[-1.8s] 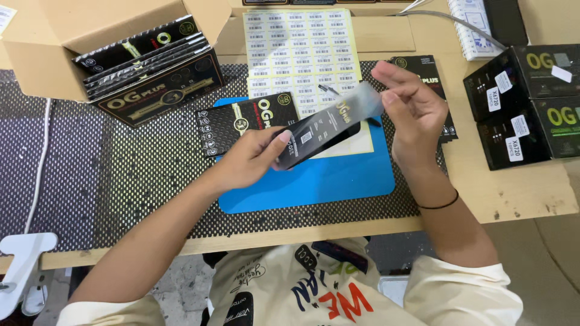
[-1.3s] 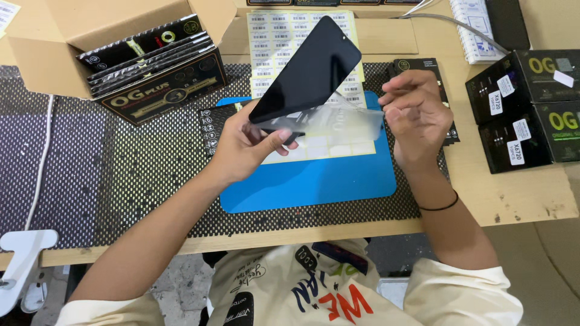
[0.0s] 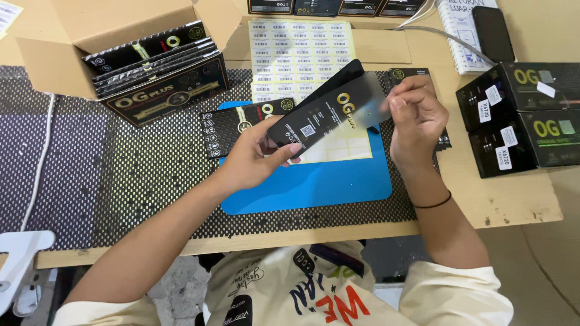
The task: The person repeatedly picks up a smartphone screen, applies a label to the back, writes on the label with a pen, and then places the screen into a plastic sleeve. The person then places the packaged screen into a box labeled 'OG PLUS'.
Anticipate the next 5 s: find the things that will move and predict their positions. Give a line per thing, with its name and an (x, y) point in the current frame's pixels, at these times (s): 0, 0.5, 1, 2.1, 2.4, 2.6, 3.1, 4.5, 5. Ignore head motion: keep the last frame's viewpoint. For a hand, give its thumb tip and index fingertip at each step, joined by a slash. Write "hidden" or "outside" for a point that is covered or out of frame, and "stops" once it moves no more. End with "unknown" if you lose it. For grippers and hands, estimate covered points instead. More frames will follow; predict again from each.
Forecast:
smartphone screen with orange flex cable: (314, 107) (318, 109) (304, 89) (313, 105) (314, 108) (321, 120) (343, 147) (334, 103) (325, 101)
clear printed protective film: (333, 113) (323, 109) (304, 89) (313, 105) (314, 108) (321, 120) hidden hidden hidden
left hand: (298, 148)/(303, 125) (294, 149)/(300, 124) (286, 131)/(290, 114) (288, 137)/(294, 129) (287, 136)/(296, 127) (291, 144)/(299, 138) (299, 157)/(313, 152) (303, 170)/(318, 174) (308, 176)/(317, 169)
right hand: (392, 98)/(388, 104) (397, 85)/(386, 94) (310, 152)/(296, 135) (364, 107)/(374, 61) (355, 106)/(371, 76) (356, 113)/(366, 99) (350, 130)/(363, 131) (332, 155)/(328, 153) (326, 154)/(325, 154)

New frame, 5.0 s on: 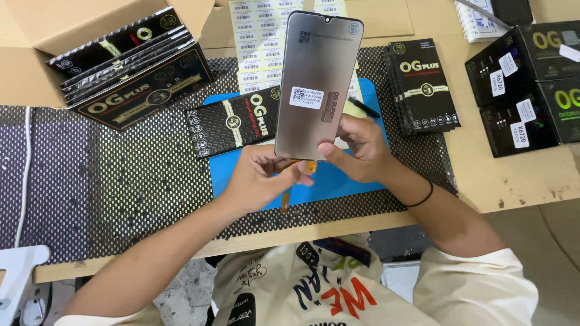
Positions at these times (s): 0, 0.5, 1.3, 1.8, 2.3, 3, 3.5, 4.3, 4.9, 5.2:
smartphone screen with orange flex cable: (316, 86) (311, 85) (366, 54) (372, 47) (350, 59) (305, 90) (290, 138) (295, 90) (266, 113) (253, 114)
left hand: (303, 170)/(312, 162) (314, 162)/(314, 152) (306, 163)/(316, 151) (319, 190)/(324, 183) (323, 211)/(323, 199) (306, 163)/(323, 165) (296, 155)/(304, 155) (304, 152)/(308, 150) (244, 116)/(256, 115) (232, 105)/(248, 100)
right hand: (321, 146)/(320, 145) (314, 141)/(310, 141) (361, 99)/(357, 104) (374, 82)/(367, 87) (354, 95)/(344, 80) (318, 124)/(319, 140) (318, 133)/(298, 160) (323, 134)/(307, 139) (305, 145)/(300, 147) (341, 106)/(340, 95)

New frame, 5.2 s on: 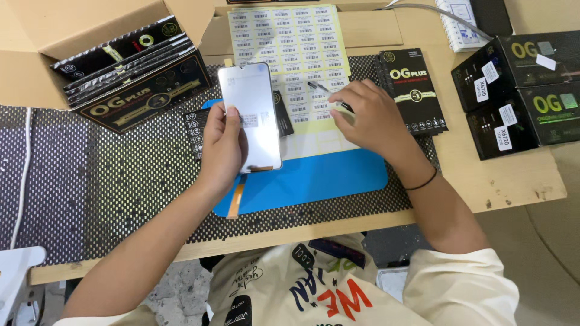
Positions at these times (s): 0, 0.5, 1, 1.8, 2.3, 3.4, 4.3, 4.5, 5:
smartphone screen with orange flex cable: (251, 118) (267, 128) (268, 130) (267, 129) (268, 129) (297, 151) (290, 155) (288, 154) (276, 144)
clear pen with black grip: (333, 97) (333, 97) (333, 97) (333, 97) (333, 97) (333, 97) (333, 97) (333, 97) (362, 79)
small white barcode label: hidden hidden hidden (323, 109) (332, 107) (300, 143) (288, 147) (287, 147) (276, 132)
left hand: (231, 109)/(246, 105) (248, 118)/(262, 120) (248, 119)/(262, 120) (249, 119)/(263, 120) (250, 119)/(263, 123) (277, 141)/(293, 146) (285, 139)/(289, 146) (277, 135)/(292, 138) (267, 131)/(271, 127)
right hand: (334, 112)/(333, 101) (323, 110)/(320, 116) (323, 111)/(321, 113) (326, 111)/(316, 111) (335, 113)/(332, 112) (309, 139)/(305, 121) (294, 157)/(293, 103) (299, 156)/(298, 100) (364, 94)/(370, 71)

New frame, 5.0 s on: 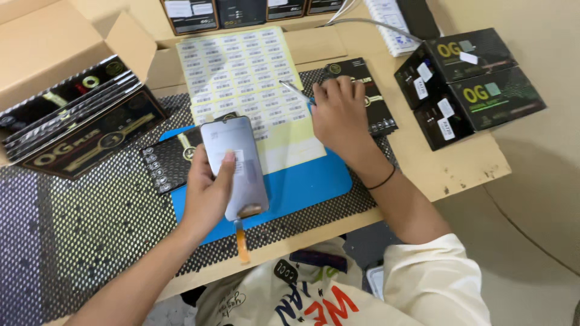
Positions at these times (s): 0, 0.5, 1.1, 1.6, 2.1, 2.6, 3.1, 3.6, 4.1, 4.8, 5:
smartphone screen with orange flex cable: (236, 168) (238, 163) (252, 174) (253, 174) (255, 174) (255, 175) (254, 174) (254, 174) (253, 174) (231, 156) (227, 151)
clear pen with black grip: (304, 96) (293, 88) (287, 153) (283, 148) (278, 153) (277, 155) (277, 155) (280, 157) (281, 152) (265, 131) (271, 138)
small white barcode label: (234, 156) (233, 154) (244, 169) (246, 171) (248, 172) (247, 172) (247, 171) (248, 171) (248, 172) (221, 152) (221, 148)
left hand: (224, 156)/(228, 152) (218, 153)/(227, 145) (256, 178)/(245, 160) (260, 182)/(255, 164) (257, 184)/(256, 167) (258, 184)/(257, 166) (258, 184)/(258, 166) (259, 182)/(258, 167) (258, 183)/(256, 168) (231, 163)/(206, 133) (228, 164)/(197, 125)
right hand: (314, 107)/(315, 86) (305, 106)/(307, 95) (257, 161)/(267, 156) (256, 154)/(272, 160) (254, 154)/(270, 162) (255, 152)/(270, 162) (253, 151)/(271, 162) (256, 150)/(273, 162) (257, 150)/(274, 163) (270, 138)/(267, 124) (257, 172)/(251, 170)

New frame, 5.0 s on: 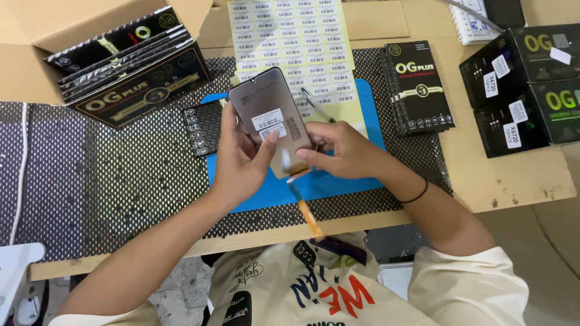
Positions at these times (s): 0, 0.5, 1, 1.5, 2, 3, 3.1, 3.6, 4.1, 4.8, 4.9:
smartphone screen with orange flex cable: (273, 122) (310, 90) (311, 89) (307, 89) (311, 89) (358, 55) (356, 57) (344, 66) (338, 67) (290, 128) (291, 130)
small white barcode label: (267, 119) (304, 88) (305, 84) (302, 84) (303, 86) (365, 32) (363, 33) (353, 38) (343, 42) (281, 118) (280, 121)
left hand: (272, 136)/(247, 91) (307, 166)/(309, 150) (291, 159)/(308, 160) (297, 163)/(308, 161) (302, 159)/(308, 153) (304, 165)/(302, 152) (306, 169)/(304, 161) (313, 192)/(317, 189) (310, 183)/(317, 179) (296, 155)/(317, 154) (299, 155)/(310, 154)
right hand: (299, 149)/(293, 146) (316, 136)/(312, 132) (314, 136)/(311, 128) (310, 136)/(309, 131) (311, 136)/(311, 130) (354, 81)/(352, 70) (353, 82)/(350, 72) (349, 87)/(346, 76) (342, 93)/(337, 84) (312, 127)/(309, 150) (308, 127)/(310, 158)

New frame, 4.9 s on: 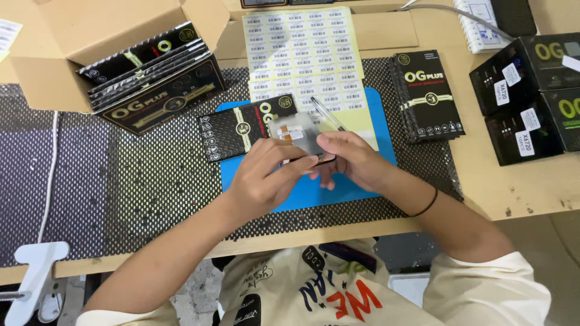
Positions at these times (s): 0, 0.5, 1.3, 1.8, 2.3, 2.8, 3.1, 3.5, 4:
smartphone screen with orange flex cable: (301, 138) (300, 137) (275, 110) (318, 102) (320, 114) (288, 70) (292, 69) (302, 73) (304, 75)
clear printed protective film: hidden hidden (275, 110) (318, 102) (320, 114) (318, 116) (326, 127) (329, 135) (330, 136)
left hand: (308, 162)/(319, 162) (306, 156)/(319, 158) (228, 110)/(227, 92) (296, 144)/(282, 123) (309, 164)/(305, 144) (284, 138)/(275, 118) (278, 141)/(268, 119) (286, 144)/(276, 114) (287, 143)/(277, 113)
right hand: (318, 135)/(319, 165) (319, 139)/(313, 162) (325, 126)/(325, 118) (371, 82)/(374, 74) (316, 133)/(322, 133) (370, 112)/(376, 110) (387, 102)/(389, 98) (393, 111)/(395, 109) (388, 112)/(389, 113)

